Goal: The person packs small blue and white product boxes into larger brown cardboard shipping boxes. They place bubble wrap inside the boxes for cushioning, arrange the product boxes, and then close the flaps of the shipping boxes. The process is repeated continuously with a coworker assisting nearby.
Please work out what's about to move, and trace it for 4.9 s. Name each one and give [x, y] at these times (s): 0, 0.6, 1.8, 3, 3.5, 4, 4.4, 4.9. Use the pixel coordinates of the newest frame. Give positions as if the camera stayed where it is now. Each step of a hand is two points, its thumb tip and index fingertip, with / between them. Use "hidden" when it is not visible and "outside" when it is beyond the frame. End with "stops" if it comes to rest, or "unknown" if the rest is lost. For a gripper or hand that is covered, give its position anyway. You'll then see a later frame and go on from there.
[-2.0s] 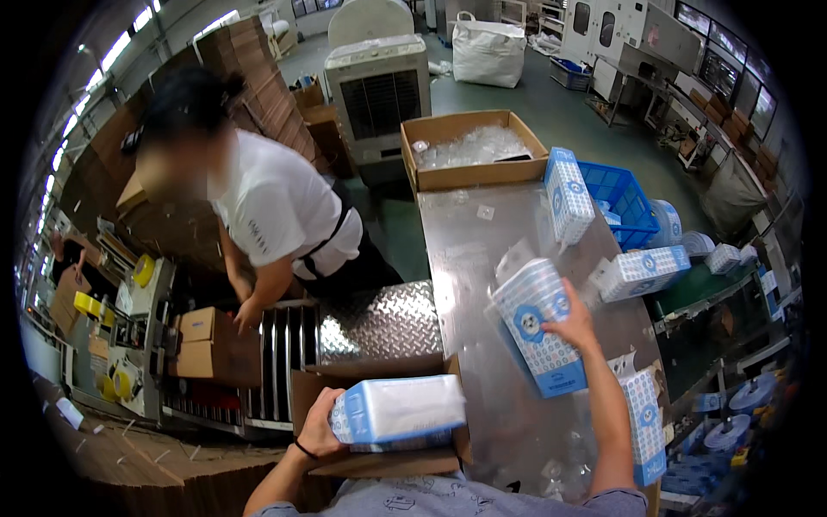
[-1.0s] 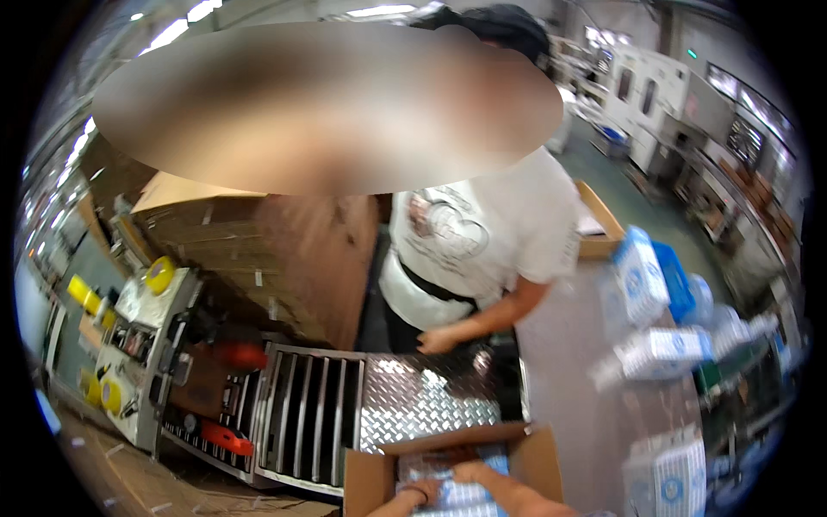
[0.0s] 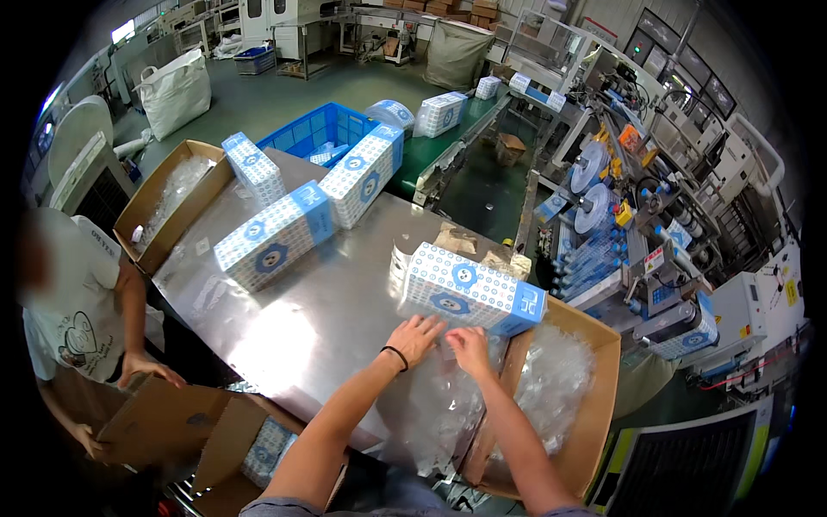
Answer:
brown cardboard shipping box: [265, 459] [265, 459] [265, 459] [265, 459] [258, 495] [264, 478] [278, 478] [274, 471]
blue and white product pack: [274, 237] [274, 237] [229, 322] hidden [272, 484] [272, 484] [272, 484] hidden
blue and white product pack: [362, 174] [362, 174] [362, 174] [229, 516] [228, 471] [228, 471] hidden hidden
clear plastic wrap piece: [442, 355] [394, 363] hidden hidden hidden hidden hidden hidden
left hand: [432, 344]/[442, 325] [365, 347]/[367, 346] [261, 347]/[225, 314] [315, 476]/[289, 452] outside [307, 475]/[290, 449] [322, 505]/[306, 478] [252, 484]/[238, 472]
right hand: [446, 345]/[453, 332] [417, 355]/[420, 358] [271, 279]/[240, 261] [258, 487]/[203, 481] [266, 388]/[259, 379] [241, 420]/[217, 415] [316, 429]/[296, 434] [307, 412]/[300, 394]

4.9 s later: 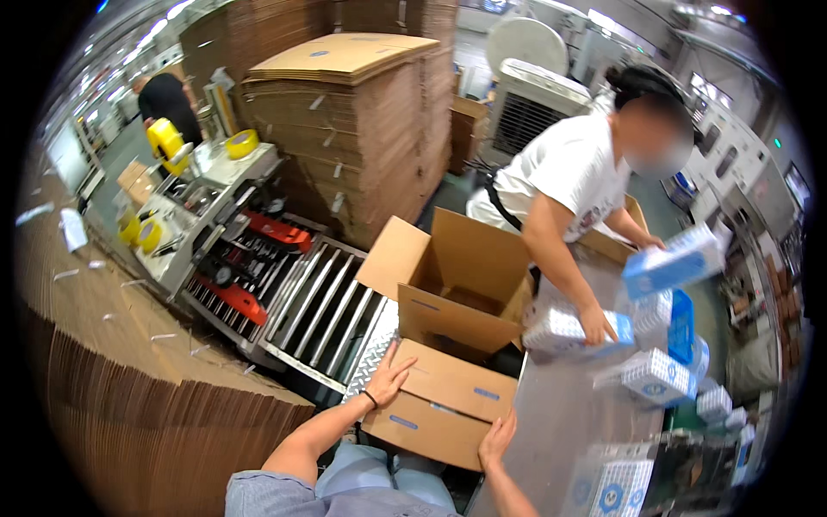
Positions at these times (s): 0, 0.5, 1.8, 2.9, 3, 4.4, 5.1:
brown cardboard shipping box: [442, 403] [359, 371] [242, 250] hidden hidden hidden hidden
brown cardboard shipping box: hidden hidden hidden hidden hidden [400, 374] [452, 396]
left hand: [406, 374]/[414, 358] [346, 327]/[356, 315] [323, 333]/[327, 329] unknown
right hand: [501, 420]/[512, 409] [425, 408]/[435, 400] [352, 351]/[352, 354] [384, 412]/[383, 406] [386, 413]/[385, 406] [436, 384]/[444, 390] [462, 439]/[474, 427]

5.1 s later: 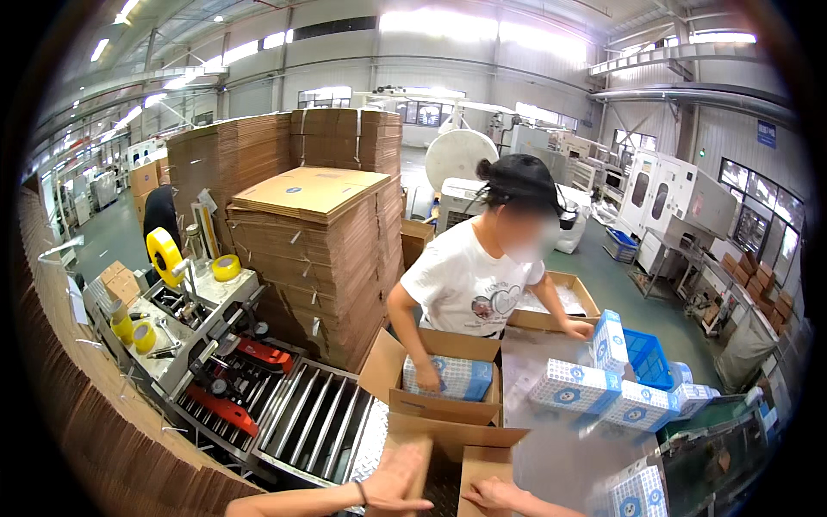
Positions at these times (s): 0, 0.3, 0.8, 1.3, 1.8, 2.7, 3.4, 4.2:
brown cardboard shipping box: [450, 468] [440, 475] [393, 465] [406, 462] [432, 480] [467, 461] [491, 449] [491, 449]
blue and white product pack: hidden hidden [682, 390] [682, 390] [682, 390] [627, 386] [603, 390] [564, 398]
blue and white product pack: hidden hidden hidden hidden [704, 363] [704, 363] [676, 369] [594, 413]
left hand: [422, 500]/[416, 455] outside/[442, 515] [340, 453]/[350, 438] [312, 449]/[330, 463] [380, 464]/[376, 457] [401, 436]/[399, 424] [545, 435]/[569, 410] [456, 455]/[463, 424]
right hand: [469, 496]/[476, 486] [472, 477]/[473, 455] [512, 449]/[493, 448] [415, 482]/[422, 458] [428, 487]/[437, 489] [624, 407]/[633, 385] [638, 408]/[640, 392] [594, 420]/[589, 417]

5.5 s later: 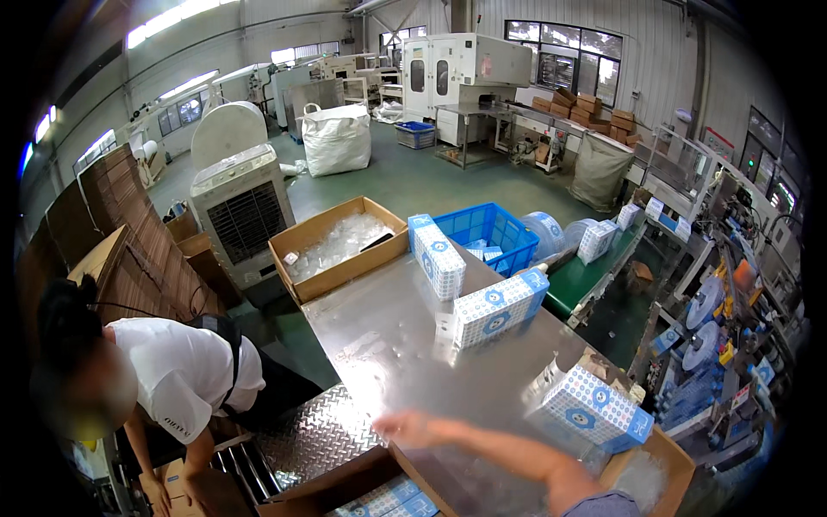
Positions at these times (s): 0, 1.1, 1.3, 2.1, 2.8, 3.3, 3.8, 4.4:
blue and white product pack: [499, 308] [415, 378] [396, 367] outside [385, 514] outside stops
blue and white product pack: [596, 240] [539, 282] [516, 299] [434, 387] [364, 489] [366, 497] stops
clear plastic wrap piece: hidden hidden hidden hidden hidden hidden [557, 504] outside
left hand: outside/[379, 509] [405, 406]/[409, 357] [361, 428]/[333, 381] outside/[397, 515] outside/[369, 514] [361, 504]/[356, 496] [371, 483]/[373, 478] outside/[500, 512]
right hand: [394, 437]/[380, 425] [549, 283]/[543, 269] [503, 310]/[496, 291] [502, 366]/[473, 363] [369, 502]/[362, 501] [563, 462]/[562, 452] outside/[533, 509] [540, 514]/[553, 504]

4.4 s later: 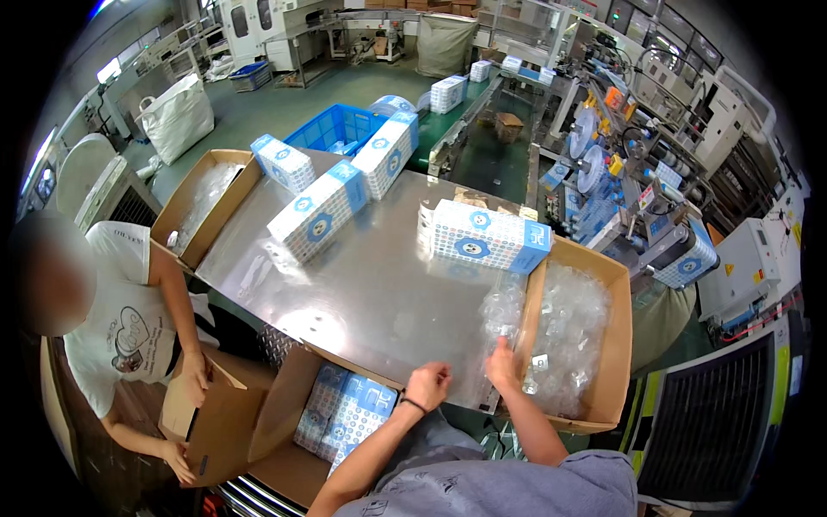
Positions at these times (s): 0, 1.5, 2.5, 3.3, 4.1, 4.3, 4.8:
blue and white product pack: hidden [410, 146] [410, 146] [410, 146] [410, 146] [410, 146] [346, 222]
clear plastic wrap piece: [476, 368] [344, 389] [244, 343] [249, 375] hidden hidden hidden
left hand: [452, 374]/[450, 364] [343, 404]/[336, 401] [255, 428]/[231, 421] [272, 412]/[253, 396] [272, 421]/[244, 394] [290, 402]/[272, 383] [335, 364]/[330, 354]
right hand: [497, 358]/[504, 344] [350, 381]/[353, 380] [236, 339]/[234, 339] [250, 367]/[259, 365] [338, 396]/[333, 402] [353, 355]/[344, 360] [365, 214]/[334, 191]

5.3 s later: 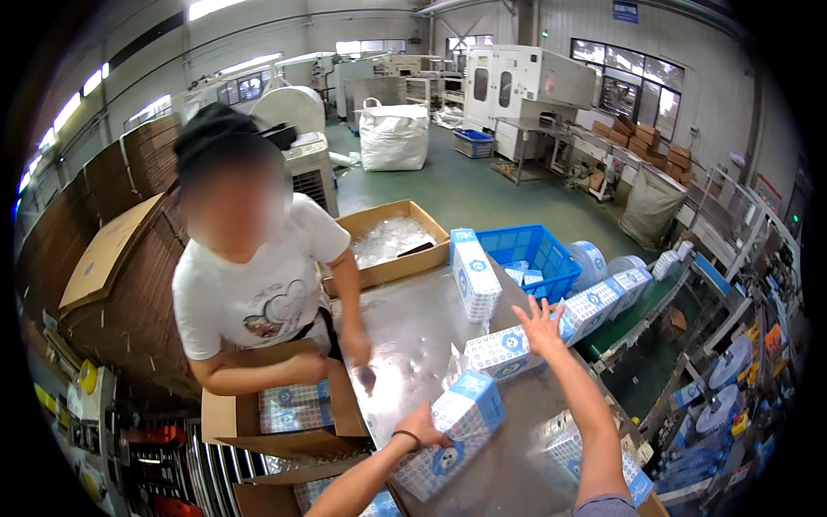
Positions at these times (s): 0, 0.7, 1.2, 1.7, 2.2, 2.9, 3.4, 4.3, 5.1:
brown cardboard shipping box: [323, 494] [323, 494] [323, 494] outside [331, 514] outside outside [125, 462] [120, 487]
blue and white product pack: [448, 436] [314, 513] outside outside outside outside hidden hidden hidden
blue and white product pack: [507, 352] [442, 407] [319, 495] [317, 493] [317, 493] hidden hidden hidden hidden
left hand: [442, 448]/[424, 409] outside/[316, 499] outside/[332, 516] outside/[279, 514] outside/[351, 504] outside [282, 508]/[279, 493] [159, 467]/[146, 454] [170, 512]/[176, 510]
right hand: [511, 345]/[500, 317] [471, 430]/[470, 390] [337, 497]/[304, 480] [451, 453]/[449, 451] [384, 493]/[370, 475] [392, 505]/[378, 500] [399, 511]/[409, 498] [195, 461]/[201, 450] outside

